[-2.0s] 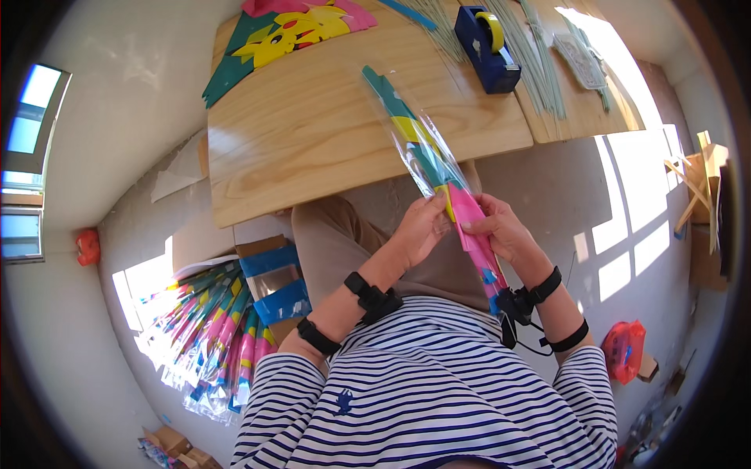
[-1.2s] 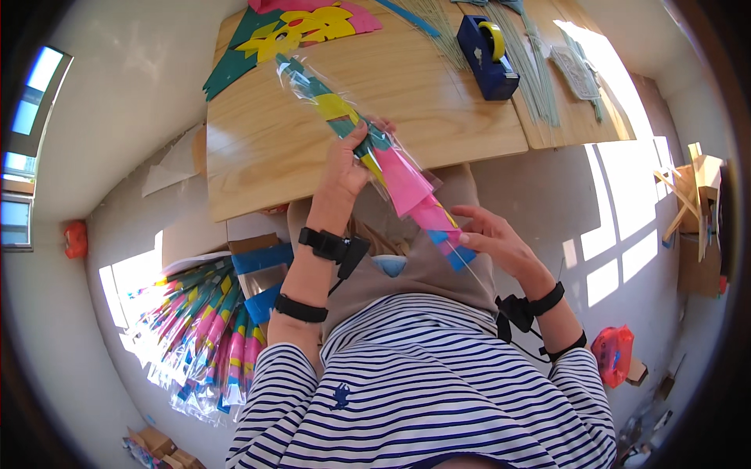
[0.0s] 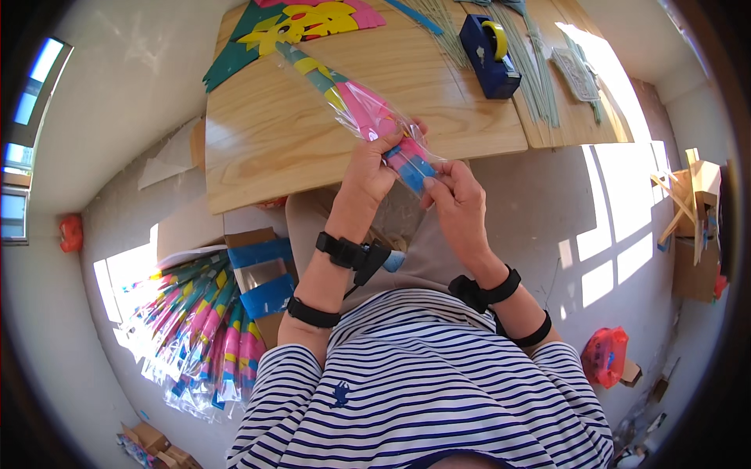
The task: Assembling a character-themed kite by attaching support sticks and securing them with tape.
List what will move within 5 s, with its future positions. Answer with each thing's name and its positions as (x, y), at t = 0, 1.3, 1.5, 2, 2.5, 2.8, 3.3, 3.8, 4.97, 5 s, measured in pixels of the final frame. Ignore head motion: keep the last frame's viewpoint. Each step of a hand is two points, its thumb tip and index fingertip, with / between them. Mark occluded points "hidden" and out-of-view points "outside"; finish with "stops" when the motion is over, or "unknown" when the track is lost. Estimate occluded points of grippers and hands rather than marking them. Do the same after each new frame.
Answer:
rolled pink and teal kite: (361, 111) (308, 64) (304, 67) (308, 78) (312, 79) stops
clear plastic sleeve: (364, 117) (316, 78) (314, 82) (319, 93) (321, 95) (320, 94) (320, 97) (325, 104) stops
left hand: (402, 128)/(403, 116) (326, 139)/(317, 126) (328, 149)/(333, 130) (346, 160)/(351, 149) (342, 159)/(350, 149) (340, 159)/(350, 148) (339, 156)/(342, 144) (378, 200)/(377, 193) (366, 204)/(362, 193) (366, 204)/(362, 193)
right hand: (432, 182)/(435, 174) (358, 146)/(356, 151) (356, 158)/(354, 163) (372, 164)/(365, 159) (366, 165)/(363, 164) (362, 168)/(360, 167) (400, 219)/(397, 218) (388, 208)/(385, 208) (376, 195)/(377, 193) (376, 196)/(377, 193)

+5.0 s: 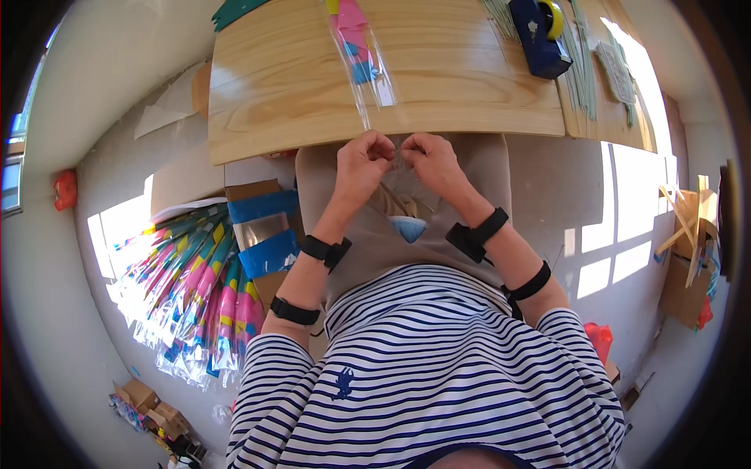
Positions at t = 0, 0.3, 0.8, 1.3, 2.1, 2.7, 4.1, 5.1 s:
left hand: (391, 164)/(389, 152) (389, 162)/(389, 150) (353, 141)/(348, 128) (344, 131)/(342, 121) (368, 137)/(370, 125) (363, 116)/(360, 113) (358, 111)/(355, 105) (383, 155)/(374, 114)
right hand: (404, 157)/(405, 154) (403, 160)/(402, 156) (436, 150)/(431, 144) (397, 147)/(394, 137) (412, 130)/(401, 104) (400, 105)/(402, 100) (394, 98)/(398, 91) (394, 99)/(398, 91)

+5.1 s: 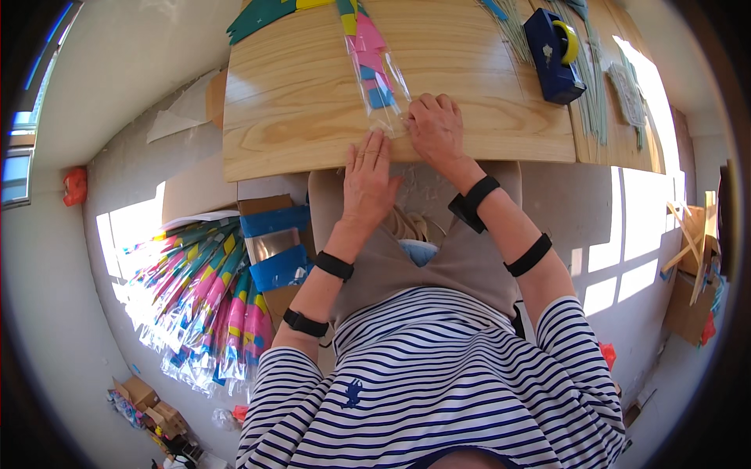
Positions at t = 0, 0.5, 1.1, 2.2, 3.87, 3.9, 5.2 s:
rolled pink and teal kite: (367, 42) (365, 43) (367, 43) (364, 39) (169, 300) (168, 295) (183, 306)
clear plastic sleeve: (372, 61) (371, 61) (372, 61) (370, 56) (169, 306) (169, 302) (181, 312)
left hand: (396, 179)/(388, 139) (395, 179)/(390, 137) (402, 172)/(404, 131) (376, 168)/(378, 138) (168, 358)/(161, 348) (170, 361)/(165, 350) (161, 356)/(159, 346)
right hand: (409, 123)/(413, 116) (425, 120)/(432, 120) (422, 122)/(426, 123) (402, 170)/(400, 125) (381, 185)/(388, 174) (387, 184)/(394, 173) (383, 154)/(384, 153)

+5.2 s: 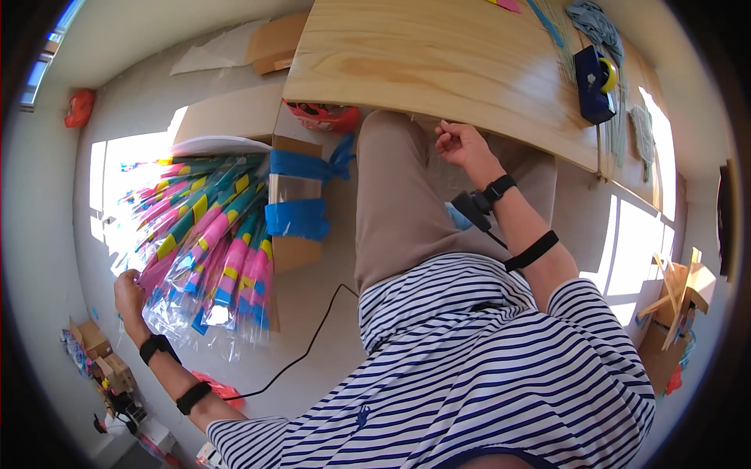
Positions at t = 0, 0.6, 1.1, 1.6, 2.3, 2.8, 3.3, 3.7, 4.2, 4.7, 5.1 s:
Pikachu kite sheet: (502, 4) (502, 4) (502, 4) (502, 4) (502, 4) (502, 4) outside outside outside stops
left hand: (135, 287)/(135, 274) (311, 141)/(305, 127) (330, 166)/(325, 157) (326, 170)/(323, 160) (364, 110)/(363, 93) (375, 103)/(373, 81) (329, 2)/outside outside outside outside outside
right hand: (442, 122)/(443, 122) (443, 124)/(443, 125) (476, 165)/(471, 152) (483, 148)/(485, 155) (508, 59)/(512, 52) outside (390, 5)/outside (390, 5)/outside outside (393, 11)/outside (385, 2)/outside

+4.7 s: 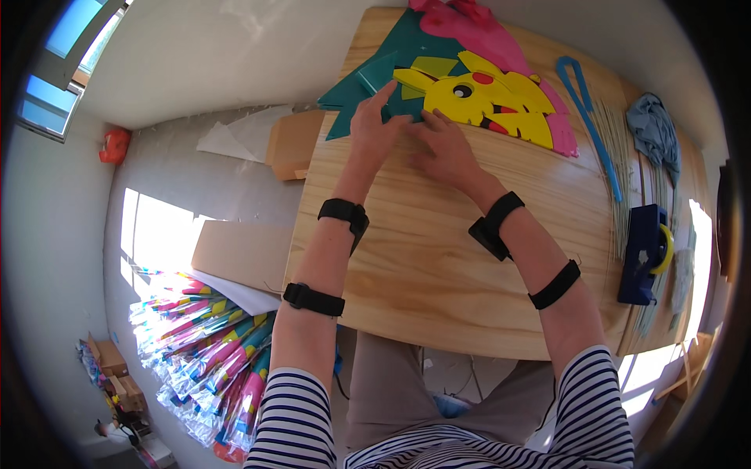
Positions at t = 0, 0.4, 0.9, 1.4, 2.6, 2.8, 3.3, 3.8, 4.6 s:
Pikachu kite sheet: (449, 84) (451, 83) (500, 190) (549, 330) (523, 441) (516, 460) outside outside (514, 460)
left hand: (408, 121)/(390, 83) (418, 108)/(407, 90) (413, 133)/(424, 131) (454, 246)/(446, 233) (515, 401)/(533, 374) (514, 400)/(533, 372) (522, 418)/(532, 407) (525, 424)/(522, 418) (509, 352)/(495, 347)
right hand: (413, 160)/(409, 128) (403, 142)/(407, 115) (493, 341)/(502, 308) (500, 409)/(507, 386) (559, 369)/(565, 344) (542, 396)/(545, 386) (544, 439)/(573, 417) (565, 431)/(570, 432) (586, 409)/(580, 406)

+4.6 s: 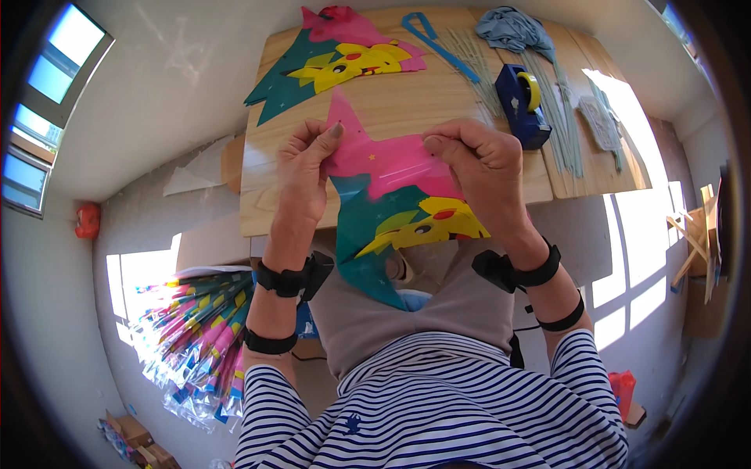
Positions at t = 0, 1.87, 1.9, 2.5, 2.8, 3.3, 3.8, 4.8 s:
Pikachu kite sheet: (399, 209) (389, 165) (388, 164) (378, 125) (377, 126) (375, 144) (382, 146) (396, 177)
left hand: (338, 128)/(331, 131) (285, 171)/(266, 166) (285, 170)/(269, 165) (322, 66)/(311, 46) (401, 201)/(387, 166) (362, 225)/(357, 177) (371, 234)/(382, 189) (367, 266)/(366, 226)
right hand: (435, 144)/(430, 147) (482, 156)/(492, 135) (482, 156)/(492, 138) (469, 190)/(470, 187) (462, 184)/(462, 183) (450, 235)/(459, 233) (446, 238)/(451, 235) (427, 235)/(426, 187)

